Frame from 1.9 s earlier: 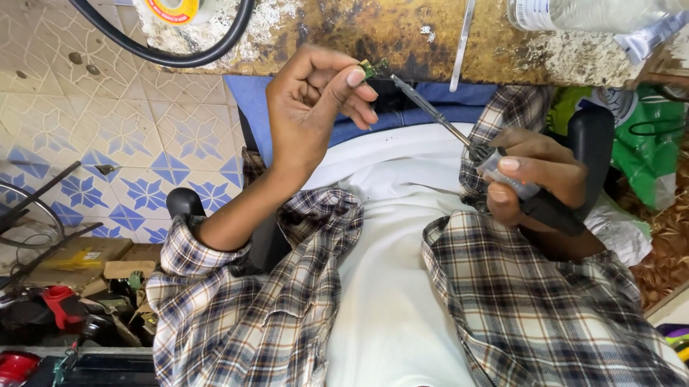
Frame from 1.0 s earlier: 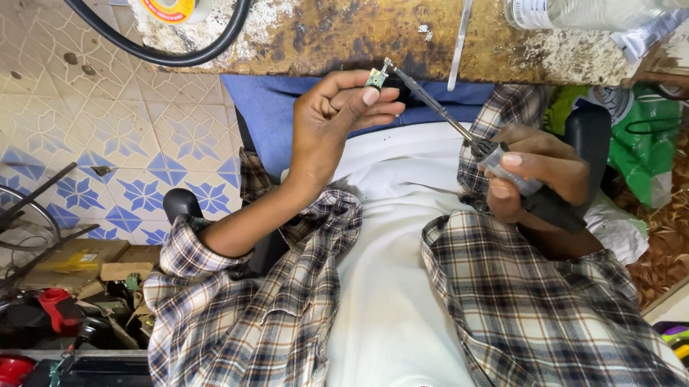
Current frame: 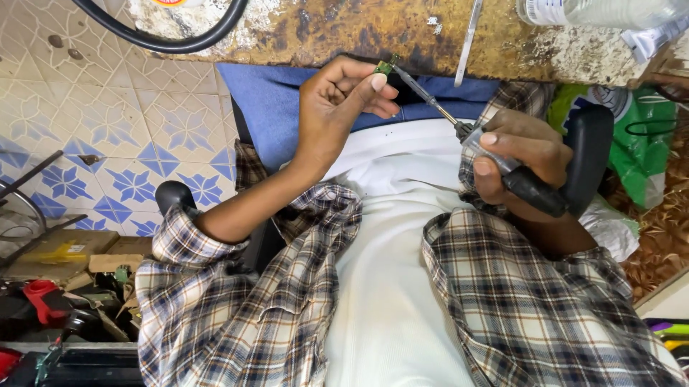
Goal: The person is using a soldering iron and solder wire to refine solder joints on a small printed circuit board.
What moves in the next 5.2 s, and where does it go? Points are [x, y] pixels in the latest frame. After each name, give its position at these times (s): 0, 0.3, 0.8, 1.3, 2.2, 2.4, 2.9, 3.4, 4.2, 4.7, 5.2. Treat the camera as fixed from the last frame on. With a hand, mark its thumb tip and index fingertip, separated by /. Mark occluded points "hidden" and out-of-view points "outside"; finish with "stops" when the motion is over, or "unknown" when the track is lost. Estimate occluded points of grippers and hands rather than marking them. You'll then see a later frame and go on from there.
soldering iron with grey and black handle: [475, 138] [471, 140] [466, 142] [455, 140] [466, 142] [467, 141] [463, 138] stops
left hand: [378, 83]/[379, 79] [378, 83]/[377, 78] [376, 82]/[379, 81] [379, 91]/[377, 85] [382, 90]/[388, 93] [381, 83]/[382, 91] stops
right hand: [483, 161]/[491, 142] [477, 162]/[484, 143] [472, 164]/[479, 146] [462, 164]/[465, 146] [473, 165]/[480, 145] [474, 165]/[480, 145] [472, 157]/[475, 142] [472, 158]/[472, 144] [464, 167]/[467, 150] stops

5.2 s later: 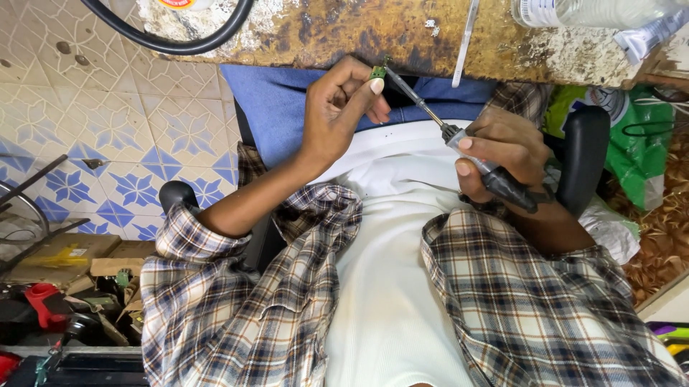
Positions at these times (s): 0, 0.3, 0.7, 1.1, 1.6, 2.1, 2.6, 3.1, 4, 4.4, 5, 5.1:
soldering iron with grey and black handle: [456, 139] [459, 139] [460, 141] [460, 140] [460, 145] [488, 176] [471, 154] [459, 146] stops
small green circuit board: [379, 71] [378, 73] [378, 74] [379, 74] [379, 76] [359, 51] [371, 66] [375, 77] stops
left hand: [377, 82]/[378, 92] [377, 83]/[380, 93] [378, 84]/[378, 94] [378, 84]/[379, 95] [378, 85]/[381, 95] [359, 65]/[356, 80] [370, 80]/[370, 89] [376, 88]/[373, 100] stops
right hand: [464, 160]/[465, 145] [468, 161]/[470, 143] [468, 160]/[473, 143] [469, 159]/[471, 142] [467, 167]/[474, 149] [496, 206]/[505, 180] [474, 178]/[483, 158] [466, 173]/[472, 152] [465, 171]/[471, 149] [466, 169]/[474, 150] [463, 171]/[469, 151] [461, 171]/[467, 150]

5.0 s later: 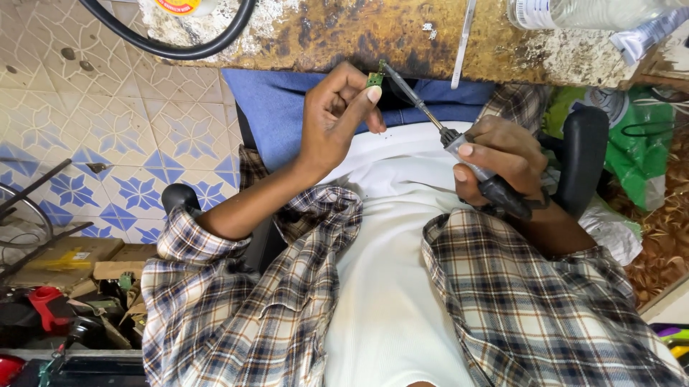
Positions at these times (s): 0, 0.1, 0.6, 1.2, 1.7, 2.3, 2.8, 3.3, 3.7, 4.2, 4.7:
soldering iron with grey and black handle: [455, 144] [455, 144] [461, 157] [494, 182] [474, 159] [474, 166] [459, 166] [455, 164] [455, 164] [457, 162] [456, 150]
small green circuit board: [375, 78] [375, 78] [378, 85] [358, 56] [371, 81] [373, 90] [372, 90] [372, 90] [371, 89] [369, 86] [359, 55]
left hand: [376, 90]/[373, 103] [377, 90]/[372, 103] [378, 98]/[376, 110] [360, 69]/[352, 87] [370, 92]/[365, 105] [374, 101]/[367, 114] [372, 102]/[365, 117] [374, 102]/[365, 117] [373, 101]/[366, 115] [370, 99]/[361, 114] [361, 71]/[362, 90]
right hand: [463, 170]/[469, 150] [461, 171]/[467, 150] [464, 180]/[470, 165] [503, 213]/[508, 190] [478, 187]/[483, 164] [480, 191]/[486, 170] [466, 188]/[470, 171] [461, 188]/[465, 170] [460, 186]/[464, 169] [463, 184]/[469, 167] [463, 175]/[469, 157]

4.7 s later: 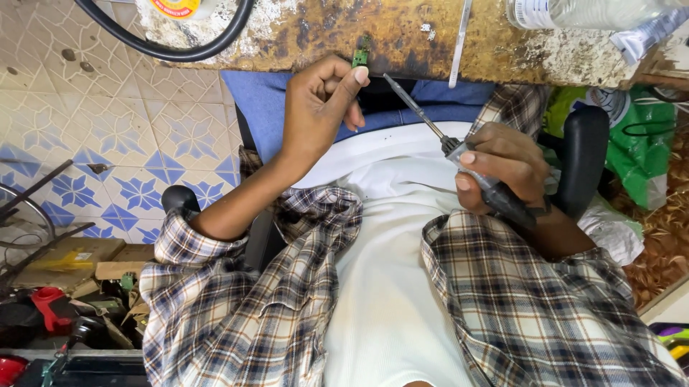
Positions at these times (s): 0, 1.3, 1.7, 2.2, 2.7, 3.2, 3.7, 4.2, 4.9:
soldering iron with grey and black handle: [458, 152] [451, 139] [451, 140] [471, 207] [488, 164] [476, 158] [487, 154] [488, 146] [474, 104]
small green circuit board: [361, 56] [370, 73] [370, 73] [388, 117] [369, 60] [374, 68] [373, 51] stops
solder wire spool with yellow label: [175, 5] [175, 5] [175, 5] [175, 5] [175, 5] [175, 5] [175, 5] [171, 33] [342, 40]
left hand: [362, 73]/[364, 91] [369, 85]/[364, 105] [370, 86]/[363, 106] [384, 130]/[380, 135] [364, 74]/[366, 95] [373, 84]/[369, 101] [338, 74]/[333, 78] [200, 20]/outside [359, 59]/[350, 37]
right hand: [465, 177]/[471, 158] [457, 161]/[462, 141] [456, 162]/[460, 142] [473, 243]/[484, 221] [495, 194]/[503, 172] [478, 186]/[489, 166] [491, 180]/[502, 160] [495, 177]/[503, 153] [490, 121]/[492, 102]

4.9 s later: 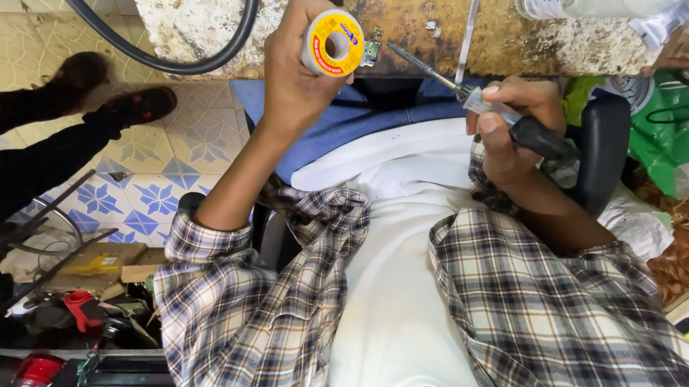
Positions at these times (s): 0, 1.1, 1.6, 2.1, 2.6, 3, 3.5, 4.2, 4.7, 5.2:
soldering iron with grey and black handle: [475, 99] [468, 96] [468, 96] [470, 97] [477, 97] [462, 97] [461, 95] [465, 98] [466, 97] [473, 98]
left hand: [353, 59]/[343, 38] [361, 51]/[349, 26] [360, 54]/[352, 26] [348, 67]/[349, 74] [352, 57]/[357, 60] [361, 52]/[346, 33] [359, 54]/[346, 38] [351, 60]/[347, 39] [351, 60]/[346, 36] [357, 62]/[352, 41]
right hand: [491, 116]/[493, 97] [482, 110]/[484, 94] [483, 111]/[483, 94] [483, 110]/[484, 96] [489, 111]/[490, 94] [474, 110]/[474, 92] [472, 109]/[470, 89] [478, 113]/[478, 95] [480, 113]/[479, 95] [487, 115]/[488, 98]

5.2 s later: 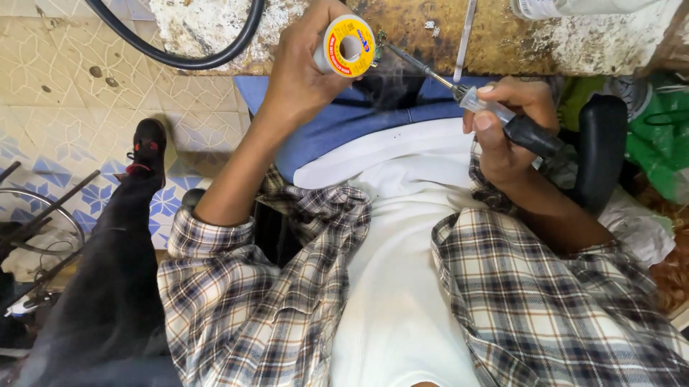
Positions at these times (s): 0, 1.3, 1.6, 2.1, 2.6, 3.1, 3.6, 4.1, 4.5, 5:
soldering iron with grey and black handle: [472, 99] [467, 99] [483, 96] [489, 95] [482, 101] [491, 97] [507, 92] [505, 92] [484, 114] [472, 119]
solder wire spool with yellow label: [347, 47] [339, 48] [240, 28] outside stops
left hand: [361, 64]/[357, 43] [364, 62]/[350, 39] [288, 25]/outside [241, 10]/outside [381, 56]/[356, 61] [377, 55]/[356, 55] [380, 69]/[372, 71] [373, 69]/[378, 89] [377, 74]/[375, 99] [377, 74]/[369, 102]
right hand: [485, 114]/[486, 99] [482, 116]/[483, 99] [496, 114]/[499, 94] [503, 113]/[505, 94] [495, 118]/[495, 100] [503, 115]/[506, 97] [521, 115]/[525, 93] [519, 114]/[523, 92] [496, 131]/[501, 111] [486, 137]/[488, 117]

